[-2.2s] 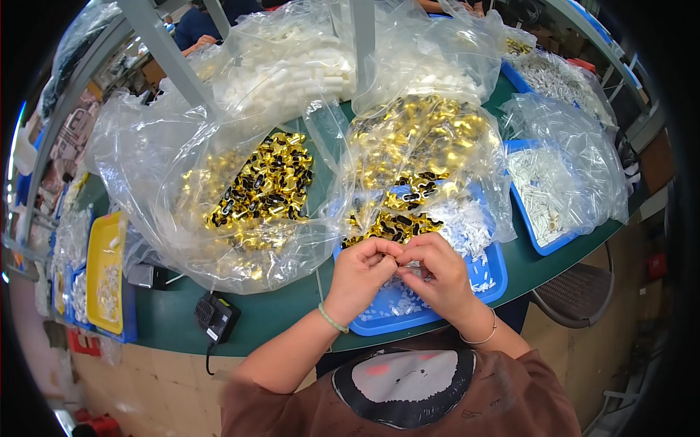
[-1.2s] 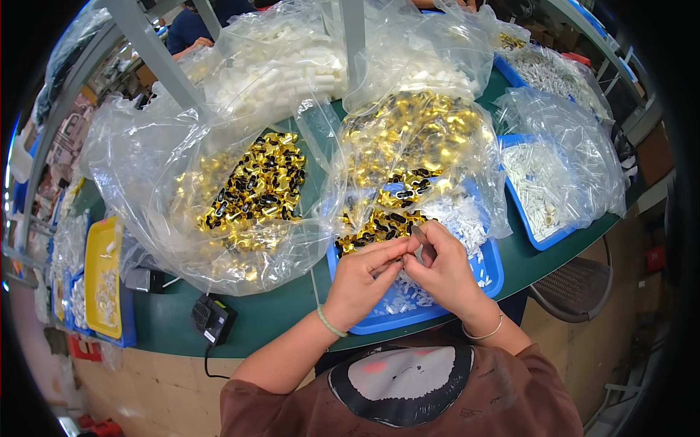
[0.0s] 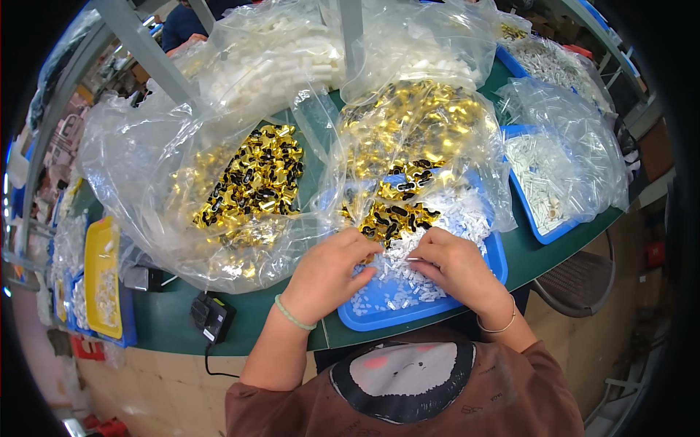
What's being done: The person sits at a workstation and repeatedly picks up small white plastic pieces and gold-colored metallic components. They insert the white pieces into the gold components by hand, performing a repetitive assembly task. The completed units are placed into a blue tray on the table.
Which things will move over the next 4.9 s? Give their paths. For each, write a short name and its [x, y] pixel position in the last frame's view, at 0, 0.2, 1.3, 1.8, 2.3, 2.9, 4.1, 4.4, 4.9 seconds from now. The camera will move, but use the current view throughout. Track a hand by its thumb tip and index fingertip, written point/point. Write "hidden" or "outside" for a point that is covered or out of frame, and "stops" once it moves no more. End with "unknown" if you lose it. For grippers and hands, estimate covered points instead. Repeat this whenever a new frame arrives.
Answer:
metal tweezers: [421, 260] [426, 257] [424, 248] [419, 255] [438, 243] [442, 231] [425, 235] [421, 233] [417, 228]
gold and black component: hidden hidden [385, 234] [386, 233] [390, 232] [398, 237] [397, 243] stops
small white plastic insert: hidden hidden hidden hidden [419, 242] [412, 236] [401, 242] stops
left hand: [373, 274]/[378, 253] [364, 267]/[373, 250] [385, 247]/[386, 227] [384, 246]/[385, 224] [384, 246]/[387, 220] [393, 251]/[396, 227] [393, 254]/[397, 233] stops
right hand: [417, 267]/[416, 259] [419, 262]/[417, 254] [421, 255]/[421, 247] [418, 266]/[418, 257] [427, 250]/[426, 242] [419, 240]/[422, 233] [409, 248]/[418, 233] [410, 245]/[420, 224] [404, 246]/[416, 223]

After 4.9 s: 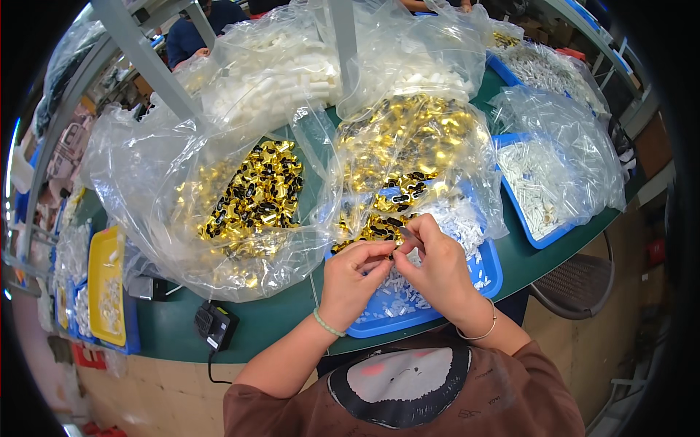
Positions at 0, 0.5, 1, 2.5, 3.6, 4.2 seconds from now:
metal tweezers: [412, 238] [420, 245] [412, 261] [416, 264] [447, 238] [430, 250]
right hand: [400, 255]/[410, 233] [405, 258]/[405, 242] [400, 268]/[400, 255] [400, 268]/[402, 257] [461, 234]/[452, 231] [431, 255]/[434, 246]

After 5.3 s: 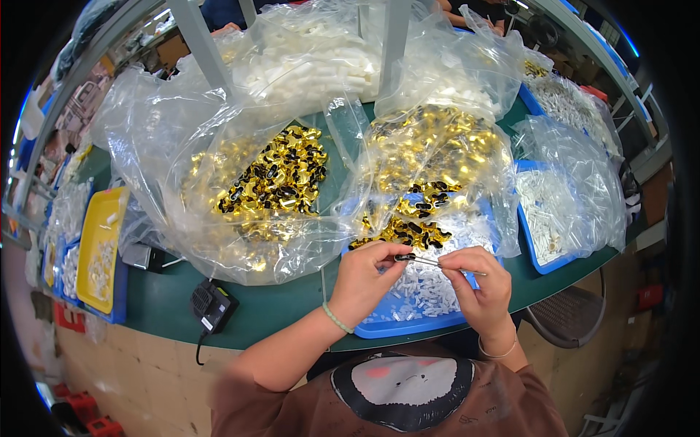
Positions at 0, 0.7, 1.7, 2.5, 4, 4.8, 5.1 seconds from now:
metal tweezers: [448, 267] [418, 296] [446, 249] [443, 254] [448, 261] [446, 264] [444, 267]
gold and black component: [405, 257] [393, 233] [405, 253] [408, 265] [410, 269] [407, 263] [408, 257]
left hand: [404, 265]/[407, 248] [392, 239]/[394, 219] [397, 248]/[406, 237] [404, 261]/[414, 250] [406, 262]/[418, 256] [401, 252]/[414, 250] [401, 253]/[410, 243]
right hand: [445, 271]/[449, 262] [421, 302]/[417, 295] [426, 261]/[426, 258] [421, 269]/[426, 268] [424, 273]/[421, 265] [423, 269]/[421, 259] [422, 263]/[425, 257]

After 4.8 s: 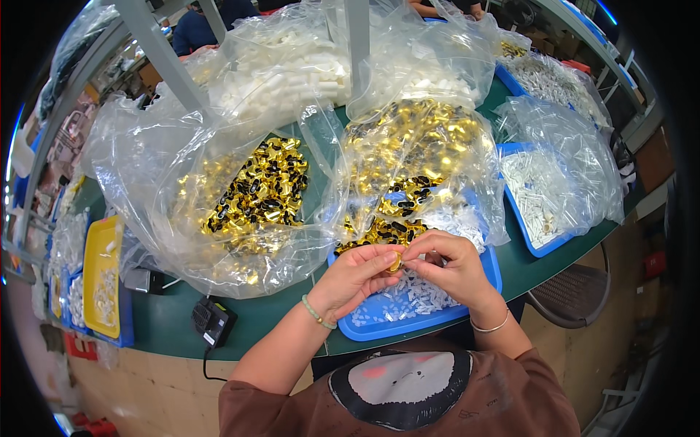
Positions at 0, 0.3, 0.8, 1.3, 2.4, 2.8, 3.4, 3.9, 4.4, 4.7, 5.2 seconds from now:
metal tweezers: [433, 259] [431, 262] [429, 258] [425, 270] [404, 306] [399, 309] [440, 255] [437, 253] [434, 238] stops
left hand: [387, 252]/[401, 249] [387, 253]/[397, 242] [392, 263]/[390, 246] [391, 264]/[387, 247] [383, 266]/[391, 252] [390, 262]/[392, 236] [382, 246]/[390, 231] [389, 251]/[396, 234] stops
right hand: [411, 267]/[408, 257] [409, 261]/[411, 255] [409, 255]/[408, 251] [407, 261]/[406, 252] [408, 313]/[407, 305] [406, 313]/[407, 306] [415, 266]/[417, 256] [414, 256]/[414, 247] stops

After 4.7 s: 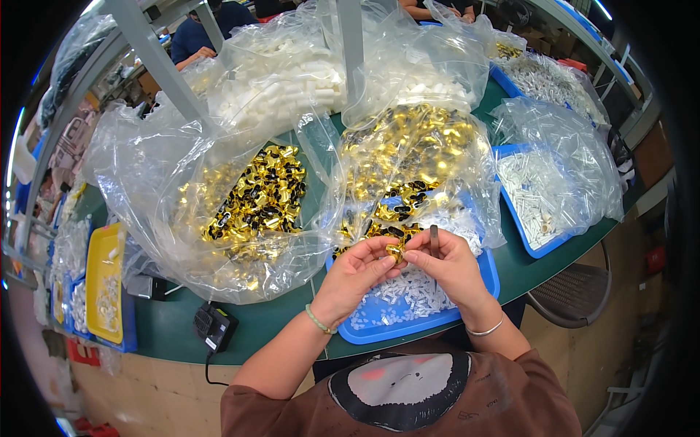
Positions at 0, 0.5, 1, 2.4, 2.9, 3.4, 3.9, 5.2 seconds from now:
metal tweezers: [434, 241] [432, 243] [428, 244] [422, 266] [427, 265] [427, 261] [428, 260] [412, 256]
right hand: [409, 254]/[407, 248] [407, 257]/[407, 251] [407, 259]/[401, 255] [410, 273]/[410, 265] [410, 268]/[413, 263] [414, 262]/[415, 257] [413, 262]/[415, 256] [400, 254]/[407, 252]

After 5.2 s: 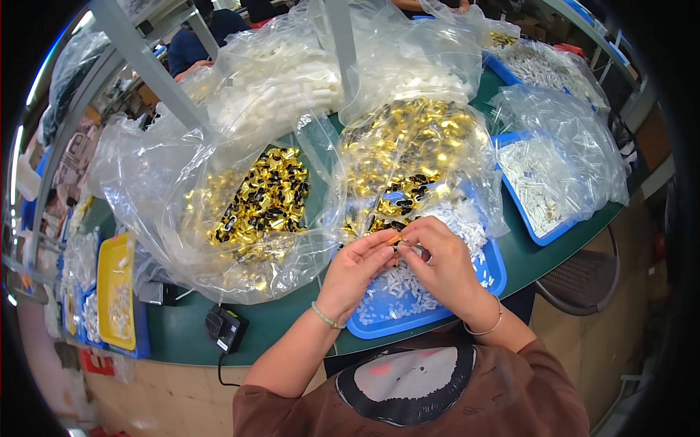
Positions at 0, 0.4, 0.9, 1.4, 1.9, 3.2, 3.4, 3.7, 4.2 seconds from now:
metal tweezers: [417, 249] [413, 252] [420, 249] [413, 253] [411, 260] [411, 264] [410, 263] [413, 255] [429, 250]
gold and black component: [396, 243] [395, 243] [397, 244] [393, 251] [397, 257] [396, 261] [395, 260] [397, 254] [397, 252]
left hand: [388, 250]/[395, 233] [390, 252]/[394, 234] [387, 252]/[394, 236] [390, 256]/[395, 241] [394, 258]/[400, 247] [392, 258]/[402, 251] [391, 258]/[402, 250] [391, 258]/[403, 244] [390, 255]/[397, 240]
right hand: [405, 248]/[411, 245] [403, 255]/[411, 250] [405, 252]/[411, 243] [408, 259]/[400, 242] [405, 264]/[403, 253] [401, 269]/[401, 255] [404, 271]/[401, 253] [408, 265]/[405, 247] [431, 248]/[420, 239]

